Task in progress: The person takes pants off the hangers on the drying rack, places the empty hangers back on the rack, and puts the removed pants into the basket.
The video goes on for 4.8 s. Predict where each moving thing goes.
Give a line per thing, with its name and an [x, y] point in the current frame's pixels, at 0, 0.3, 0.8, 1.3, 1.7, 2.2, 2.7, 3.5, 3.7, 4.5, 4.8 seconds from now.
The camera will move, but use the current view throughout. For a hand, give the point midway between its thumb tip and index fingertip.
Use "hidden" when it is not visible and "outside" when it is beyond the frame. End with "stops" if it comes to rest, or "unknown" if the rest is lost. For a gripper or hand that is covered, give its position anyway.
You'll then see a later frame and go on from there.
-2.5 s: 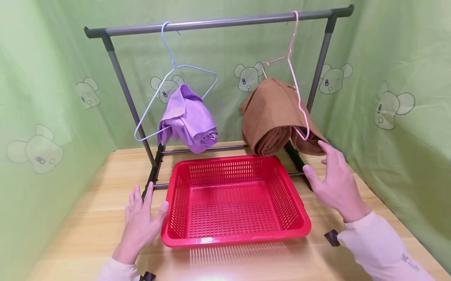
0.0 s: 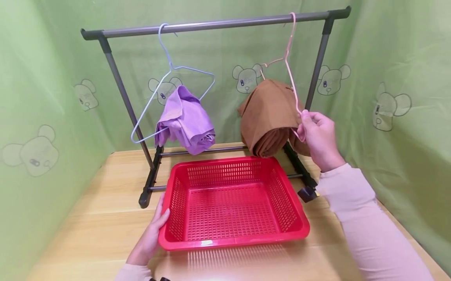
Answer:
right hand: [308, 114] [307, 114] [307, 114] [305, 114] [311, 116] [315, 115] [314, 114] [315, 111] stops

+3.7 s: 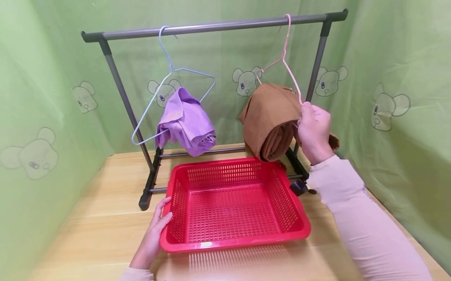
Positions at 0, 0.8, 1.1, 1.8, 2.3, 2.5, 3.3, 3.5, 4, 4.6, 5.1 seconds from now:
pink wire hanger: [283, 60] [286, 59] [285, 59] [287, 57] [288, 54] [288, 53] [290, 50] stops
rolled brown pants: [271, 122] [272, 122] [272, 122] [273, 122] [274, 121] [275, 120] [276, 119] [277, 119] stops
right hand: [313, 111] [316, 110] [317, 110] [320, 109] [322, 109] [323, 109] [327, 109] [329, 109] [330, 112] [331, 114] [335, 117]

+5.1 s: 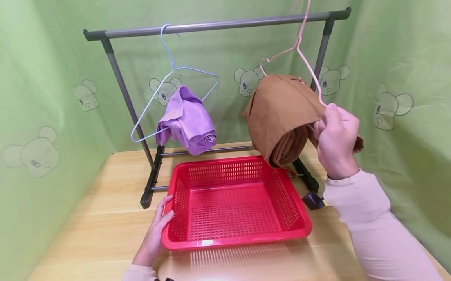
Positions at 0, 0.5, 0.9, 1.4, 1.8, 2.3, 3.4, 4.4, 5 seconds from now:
pink wire hanger: [297, 48] [298, 49] [298, 50] [298, 52] [295, 55] [295, 58] [292, 66] [293, 68] [294, 70]
rolled brown pants: [283, 119] [283, 120] [283, 121] [283, 123] [282, 124] [282, 127] [279, 133] stops
left hand: [184, 201] [183, 200] [184, 201] [184, 200] [184, 200] [183, 200] [185, 200] [179, 181] [192, 166]
right hand: [338, 115] [339, 118] [340, 118] [340, 122] [338, 124] [338, 128] [339, 134] stops

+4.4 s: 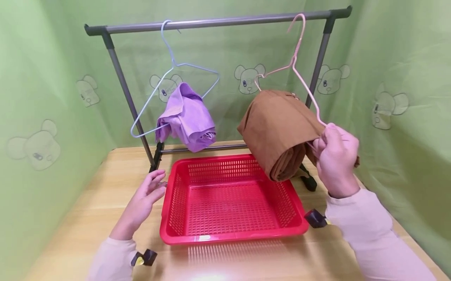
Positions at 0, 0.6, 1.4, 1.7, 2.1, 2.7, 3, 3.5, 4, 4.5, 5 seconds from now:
left hand: [178, 178] [191, 163] [209, 159] [219, 157] [233, 153] [246, 151] [251, 151] [261, 150] [270, 147] [273, 153] [277, 147]

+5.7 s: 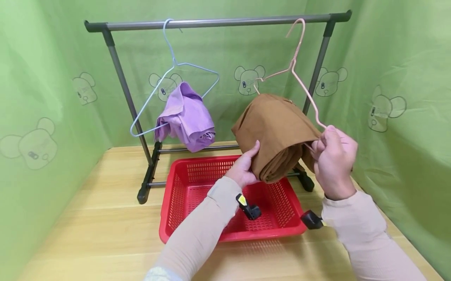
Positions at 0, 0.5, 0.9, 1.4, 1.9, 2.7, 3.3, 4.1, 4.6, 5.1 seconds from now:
pink wire hanger: [292, 70] [292, 70] [293, 71] [289, 69] [290, 74] [288, 77] [289, 77] [288, 79] stops
rolled brown pants: [276, 136] [273, 136] [273, 136] [270, 135] [270, 137] [268, 136] [268, 135] [267, 134] [267, 133] [264, 131]
left hand: [274, 144] [272, 142] [272, 142] [270, 141] [269, 139] [267, 134] [267, 132] [266, 130] [266, 128] [264, 125]
right hand: [335, 136] [336, 136] [339, 137] [338, 136] [337, 137] [332, 142] [330, 143] [329, 146] stops

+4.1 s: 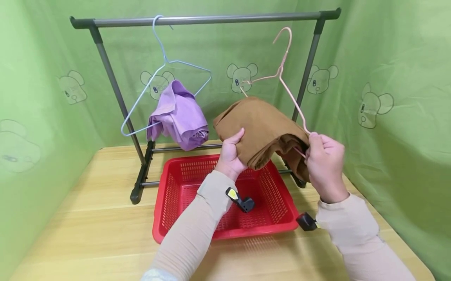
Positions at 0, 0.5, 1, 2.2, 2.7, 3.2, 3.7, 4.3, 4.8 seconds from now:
rolled brown pants: [260, 132] [259, 130] [256, 128] [255, 124] [254, 124] [253, 123] [253, 122] stops

